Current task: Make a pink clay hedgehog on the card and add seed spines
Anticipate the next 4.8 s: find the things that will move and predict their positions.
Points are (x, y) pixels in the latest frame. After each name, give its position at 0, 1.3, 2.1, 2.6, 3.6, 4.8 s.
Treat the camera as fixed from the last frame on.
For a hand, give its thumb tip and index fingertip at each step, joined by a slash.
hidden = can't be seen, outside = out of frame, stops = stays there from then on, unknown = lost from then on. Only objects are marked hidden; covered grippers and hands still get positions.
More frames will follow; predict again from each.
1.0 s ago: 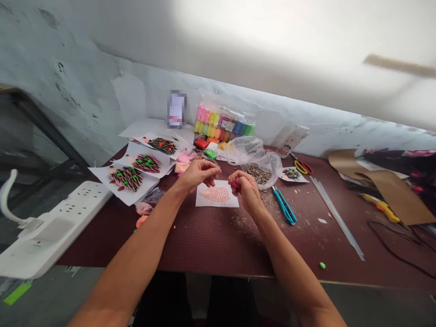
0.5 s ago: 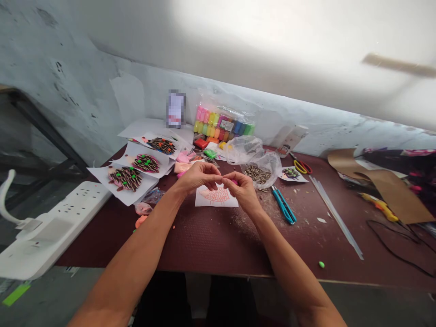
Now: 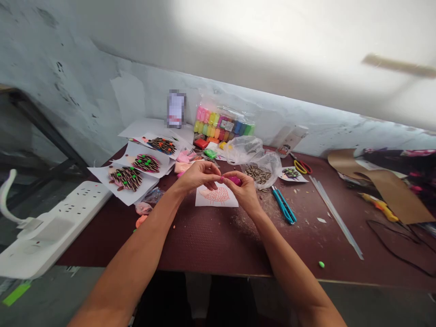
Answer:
pink clay piece: (234, 181) (211, 188) stops
left hand: (226, 178)/(221, 177) (206, 184)/(212, 182) (204, 181)/(211, 181) (200, 182)/(208, 182) stops
right hand: (221, 178)/(221, 180) (211, 188)/(212, 191) (215, 192)/(208, 191) (217, 191)/(210, 189) (216, 192)/(207, 192) (220, 192)/(209, 190)

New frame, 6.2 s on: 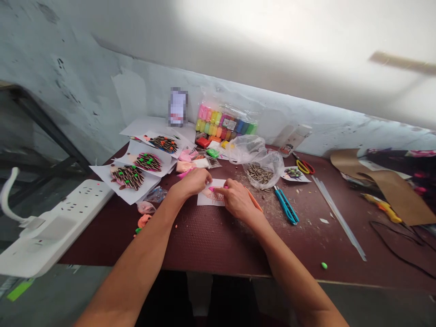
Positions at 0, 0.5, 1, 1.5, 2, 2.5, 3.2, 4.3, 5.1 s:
pink clay piece: (211, 189) (229, 183) (225, 181) (223, 181) (224, 182) (220, 184) (217, 188) stops
left hand: (203, 183)/(210, 183) (204, 178)/(211, 179) (225, 180)/(224, 183) (222, 178)/(219, 181) (221, 180)/(220, 179) (221, 179)/(221, 182) (205, 179)/(212, 180) stops
right hand: (223, 192)/(212, 191) (229, 184)/(222, 181) (220, 183)/(222, 182) (230, 180)/(228, 181) (237, 184)/(231, 186) (223, 183)/(222, 186) (223, 187)/(221, 185) (222, 191)/(211, 189) (223, 190)/(211, 185)

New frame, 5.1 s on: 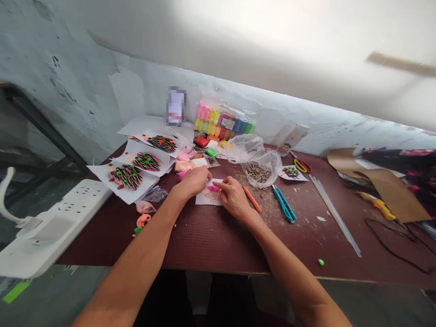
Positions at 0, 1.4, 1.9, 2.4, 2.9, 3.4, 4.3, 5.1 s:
right hand: (222, 189)/(210, 184) (226, 192)/(214, 187) (227, 191)/(214, 185) (220, 191)/(210, 186) (225, 192)/(216, 189) (233, 192)/(222, 185) (223, 195)/(212, 191) (223, 197)/(214, 191)

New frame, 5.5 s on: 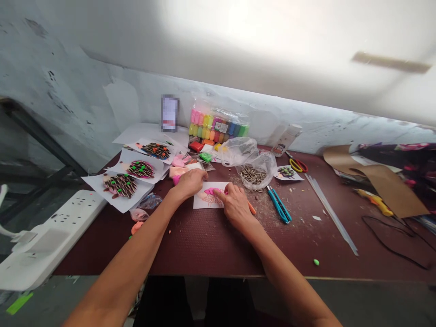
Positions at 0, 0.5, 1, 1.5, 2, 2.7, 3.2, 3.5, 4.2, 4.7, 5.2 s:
left hand: (200, 178)/(207, 178) (209, 188)/(214, 178) (206, 199)/(212, 183) stops
right hand: (221, 197)/(213, 193) (221, 196)/(213, 192) (222, 196)/(214, 192) (226, 196)/(217, 191) (235, 191)/(223, 185) (222, 193)/(217, 190) (224, 195)/(220, 192) (227, 196)/(221, 192) (228, 196)/(222, 194) (224, 197)/(214, 190) (220, 199)/(212, 197)

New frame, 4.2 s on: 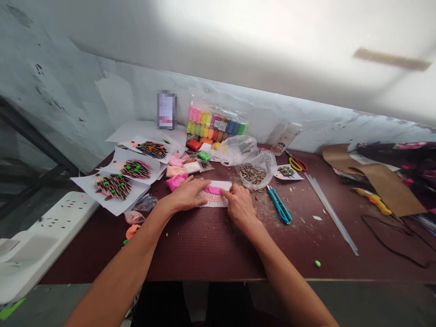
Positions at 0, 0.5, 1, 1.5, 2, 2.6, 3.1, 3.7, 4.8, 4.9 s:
right hand: (227, 196)/(221, 193) (223, 197)/(212, 190) (219, 199)/(210, 197) (217, 196)/(209, 191) (216, 199)/(207, 195) (215, 198)/(208, 195) (221, 195)/(211, 188) (216, 201)/(209, 197) (221, 200)/(219, 200) (223, 199)/(219, 198)

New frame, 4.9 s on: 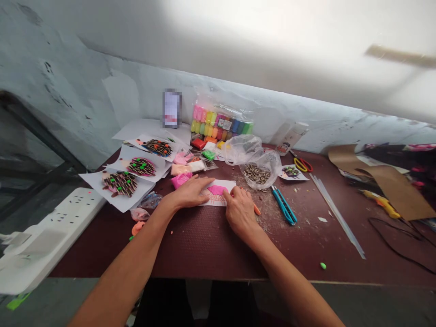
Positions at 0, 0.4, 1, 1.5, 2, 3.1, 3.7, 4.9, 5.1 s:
left hand: (207, 197)/(216, 181) (207, 197)/(216, 181) (207, 197)/(215, 181) (205, 197)/(216, 179) (205, 196)/(217, 181) (202, 190)/(214, 179) (210, 192)/(213, 192) (205, 190)/(211, 187) (205, 196)/(213, 185)
right hand: (228, 199)/(224, 198) (228, 199)/(225, 198) (229, 199)/(226, 198) (233, 195)/(221, 185) (219, 194)/(217, 192) (213, 194)/(213, 197) (214, 194)/(211, 196) (221, 200)/(208, 193) (220, 200)/(208, 194)

